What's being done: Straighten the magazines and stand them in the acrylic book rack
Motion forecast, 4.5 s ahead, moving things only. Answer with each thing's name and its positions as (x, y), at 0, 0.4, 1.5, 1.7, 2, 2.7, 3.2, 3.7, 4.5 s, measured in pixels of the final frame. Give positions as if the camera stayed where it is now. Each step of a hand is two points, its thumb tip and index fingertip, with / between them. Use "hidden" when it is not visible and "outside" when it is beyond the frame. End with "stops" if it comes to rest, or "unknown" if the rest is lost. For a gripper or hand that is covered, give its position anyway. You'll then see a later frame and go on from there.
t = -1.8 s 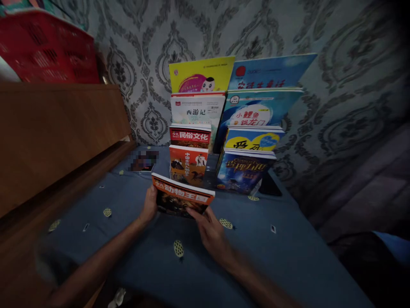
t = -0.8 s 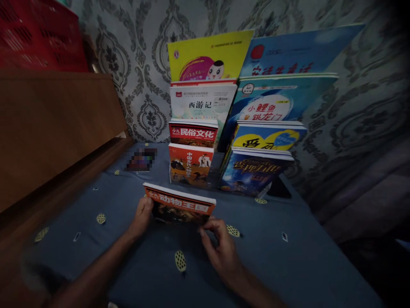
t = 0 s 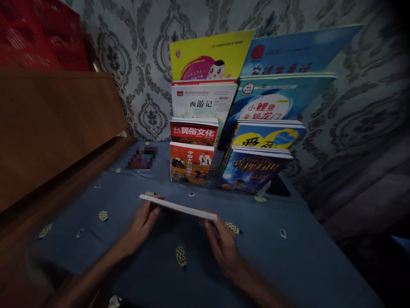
orange animal magazine with a tiger cover (动物王国): (179, 211) (185, 186) (191, 166) stops
left hand: (159, 206)/(163, 198) (165, 184)/(168, 179) (174, 160)/(175, 156) (174, 159)/(175, 160) (174, 158)/(175, 160) (173, 158)/(174, 159) (174, 158)/(174, 155) stops
right hand: (207, 224)/(196, 211) (208, 200)/(200, 193) (210, 171)/(209, 162) (209, 171)/(205, 165) (209, 170)/(205, 165) (210, 170)/(205, 163) (210, 169)/(204, 163) (209, 171)/(206, 162) (190, 178)/(188, 161)

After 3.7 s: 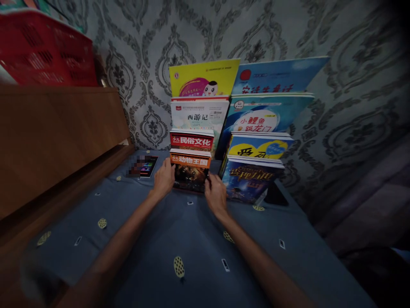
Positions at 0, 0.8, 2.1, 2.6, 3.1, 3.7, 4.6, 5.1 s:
red and black landmarks magazine (名胜典故): (143, 166) (143, 166) (141, 168) (139, 216) (149, 234) (168, 244) (168, 245) (169, 240)
left hand: (173, 166)/(173, 163) (172, 166)/(173, 161) (149, 179)/(149, 176) (147, 201)/(148, 196) (155, 210)/(155, 198) (157, 212)/(166, 200) (165, 215)/(171, 209) (178, 237)/(194, 233)
right hand: (207, 179)/(204, 170) (188, 187)/(186, 170) (188, 188)/(187, 171) (188, 189)/(185, 173) (188, 192)/(183, 177) (164, 225)/(158, 210) (193, 227)/(187, 211) (195, 226)/(189, 210)

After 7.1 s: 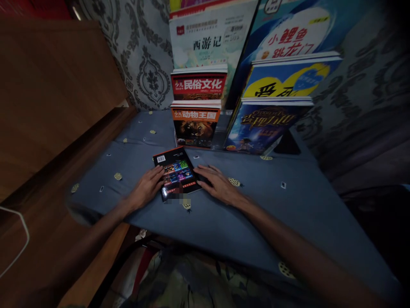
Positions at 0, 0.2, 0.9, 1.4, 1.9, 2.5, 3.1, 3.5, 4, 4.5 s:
red and black landmarks magazine (名胜典故): (176, 172) (175, 175) (176, 175) (173, 192) (176, 210) (175, 166) (179, 175) stops
left hand: (162, 182)/(167, 171) (164, 198)/(173, 185) (196, 204)/(203, 189) (165, 244)/(176, 198) (155, 228)/(176, 220) (159, 141)/(160, 139) (163, 169)/(165, 162) (168, 166)/(171, 160) (185, 160)/(190, 156) (187, 159)/(194, 154)
right hand: (197, 182)/(191, 170) (197, 182)/(191, 170) (200, 180)/(191, 171) (193, 218)/(187, 195) (203, 249)/(192, 214) (192, 187)/(197, 189) (199, 186)/(197, 176) (195, 192)/(191, 189) (193, 200)/(191, 188) (194, 200)/(191, 188)

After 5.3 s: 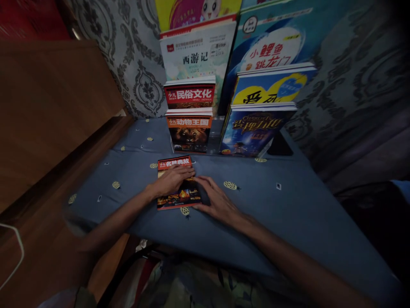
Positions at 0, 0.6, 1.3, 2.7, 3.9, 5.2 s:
red and black landmarks magazine (名胜典故): (177, 181) (177, 182) (177, 181) (178, 182) (175, 183) (162, 177)
left hand: (184, 178)/(196, 175) (185, 207)/(203, 205) (154, 192)/(167, 188) (162, 198)/(167, 186) (174, 215)/(179, 196) (179, 181)/(174, 179)
right hand: (192, 204)/(190, 178) (193, 204)/(192, 177) (192, 205)/(189, 183) (172, 174)/(176, 161) (186, 221)/(178, 200) (194, 166)/(187, 161)

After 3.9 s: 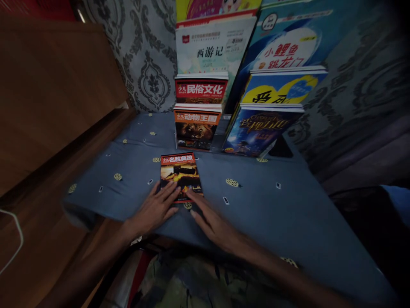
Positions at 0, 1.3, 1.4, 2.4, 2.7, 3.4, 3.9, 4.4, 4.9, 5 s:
red and black landmarks magazine (名胜典故): (180, 177) (166, 171) (166, 170) (167, 170) (168, 173) (164, 174) (166, 174) (164, 177) (175, 168) (178, 162)
left hand: (178, 208)/(183, 190) (183, 176)/(178, 173) (182, 175)/(178, 175) (184, 175)/(179, 176) (175, 188)/(176, 179) (167, 195)/(172, 189) (162, 173)/(164, 164) (154, 159)/(153, 154) (161, 154)/(165, 150) (162, 151)/(166, 145)
right hand: (191, 214)/(183, 193) (199, 162)/(192, 156) (199, 158)/(194, 150) (198, 163)/(192, 154) (196, 167)/(188, 160) (184, 174)/(179, 167) (173, 196)/(174, 175) (175, 198)/(174, 174) (194, 168)/(189, 157) (200, 161)/(195, 152)

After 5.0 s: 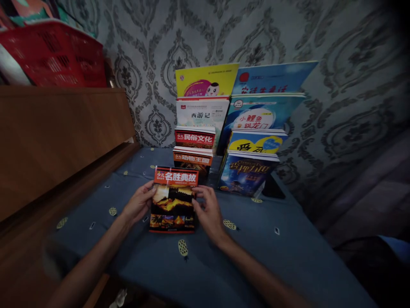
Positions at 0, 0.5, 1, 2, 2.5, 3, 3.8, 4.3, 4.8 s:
red and black landmarks magazine (名胜典故): (174, 200) (179, 197) (181, 195) (193, 163) (194, 162) (192, 162) (198, 166) (195, 164) (192, 164)
left hand: (160, 188)/(164, 182) (160, 197)/(165, 188) (165, 194)/(167, 188) (178, 159)/(180, 151) (178, 160)/(180, 152) (177, 161)/(178, 153) (181, 162)/(185, 155) (180, 162)/(183, 155) unknown
right hand: (194, 200)/(190, 191) (200, 208)/(193, 205) (201, 204)/(194, 201) (212, 168)/(205, 164) (213, 166)/(205, 164) (207, 176)/(199, 165) (211, 186)/(202, 176) (211, 175)/(203, 168) (212, 171)/(204, 166)

